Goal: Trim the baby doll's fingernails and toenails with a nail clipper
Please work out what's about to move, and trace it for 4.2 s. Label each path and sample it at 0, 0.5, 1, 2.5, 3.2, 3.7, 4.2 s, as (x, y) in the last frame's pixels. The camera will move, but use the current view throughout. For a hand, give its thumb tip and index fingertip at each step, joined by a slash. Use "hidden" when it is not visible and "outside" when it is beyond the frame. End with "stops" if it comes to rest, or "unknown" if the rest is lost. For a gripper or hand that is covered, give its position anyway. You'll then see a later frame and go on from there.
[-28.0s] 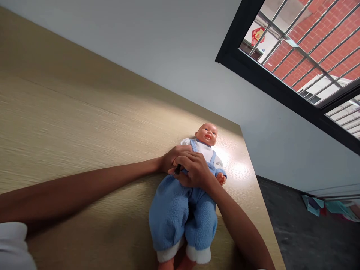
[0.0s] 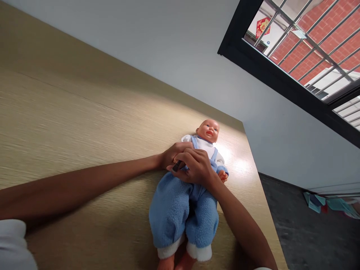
right hand: (169, 166)/(175, 163) (166, 169)/(176, 162) (171, 165)/(178, 163) (167, 171)/(175, 164) stops

